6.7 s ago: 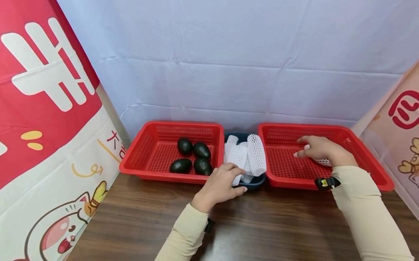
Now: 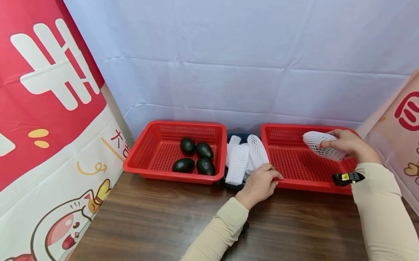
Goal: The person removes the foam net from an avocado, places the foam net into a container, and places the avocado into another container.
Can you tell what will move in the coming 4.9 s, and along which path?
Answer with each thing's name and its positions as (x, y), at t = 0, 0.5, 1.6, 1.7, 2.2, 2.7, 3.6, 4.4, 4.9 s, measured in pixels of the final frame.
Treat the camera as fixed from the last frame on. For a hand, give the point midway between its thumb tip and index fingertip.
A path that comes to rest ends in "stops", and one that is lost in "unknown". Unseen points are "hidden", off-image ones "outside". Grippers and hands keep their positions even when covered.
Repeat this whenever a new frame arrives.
white foam net sleeve: (321, 144) (319, 146) (310, 157) (308, 158) (301, 162) (290, 166) (269, 185) (252, 201) (247, 204)
dark green avocado: (321, 145) (319, 147) (310, 157) (309, 158) (302, 163) (291, 167) (269, 186) (252, 202) (247, 205)
left hand: (284, 179) (284, 180) (269, 186) (267, 186) (258, 186) (251, 188) (236, 192) (225, 197) (218, 198)
right hand: (327, 140) (324, 142) (316, 155) (315, 156) (308, 161) (295, 167) (275, 185) (260, 201) (253, 204)

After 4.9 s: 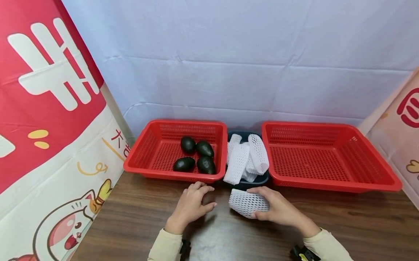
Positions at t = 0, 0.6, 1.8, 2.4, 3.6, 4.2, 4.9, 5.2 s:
left hand: (220, 197) (216, 198) (215, 196) (219, 195) (230, 195) (235, 195) (241, 202) (242, 202)
right hand: (254, 202) (251, 200) (262, 200) (264, 200) (271, 199) stops

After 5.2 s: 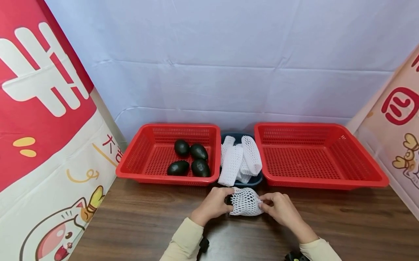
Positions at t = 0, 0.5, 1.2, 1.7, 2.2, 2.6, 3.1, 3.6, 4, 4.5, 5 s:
white foam net sleeve: (245, 202) (247, 201) (248, 201) (250, 203) (251, 201) (251, 201) (245, 202) (244, 202) (245, 201) (246, 202) (252, 215)
dark green avocado: (240, 201) (236, 200) (230, 200) (225, 202) (222, 201) (222, 201) (222, 201) (221, 201) (211, 201) stops
left hand: (237, 203) (234, 204) (231, 200) (227, 201) (227, 201) (231, 201) (232, 201) (230, 200) (220, 200) stops
right hand: (264, 202) (269, 201) (274, 201) (276, 202) (272, 200) (263, 199) (253, 202) (253, 200) (255, 201) (256, 202) (257, 203)

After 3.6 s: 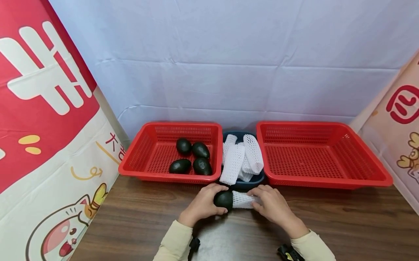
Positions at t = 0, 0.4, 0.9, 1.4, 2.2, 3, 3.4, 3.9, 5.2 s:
white foam net sleeve: (245, 200) (247, 199) (248, 201) (254, 214) stops
dark green avocado: (223, 199) (213, 199) (212, 200) (211, 198) (207, 187) (199, 167) (196, 159) (188, 160) (187, 164)
left hand: (232, 199) (222, 199) (221, 199) (220, 196) (217, 185) (207, 163) (204, 156) (200, 157) (205, 182)
right hand: (255, 199) (256, 199) (257, 201) (259, 202) (250, 189) (240, 178) (238, 173) (238, 169) (249, 191)

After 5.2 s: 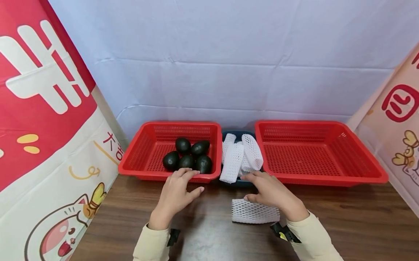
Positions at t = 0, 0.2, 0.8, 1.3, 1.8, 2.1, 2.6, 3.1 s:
white foam net sleeve: (254, 212) (254, 212) (254, 212) (250, 212) (250, 211) (252, 204) (253, 186) hidden
left hand: (205, 181) (204, 185) (205, 193) (205, 200) (205, 202) (203, 199) (204, 189) unknown
right hand: (248, 189) (251, 193) (255, 201) (258, 206) (258, 205) (259, 198) (259, 179) unknown

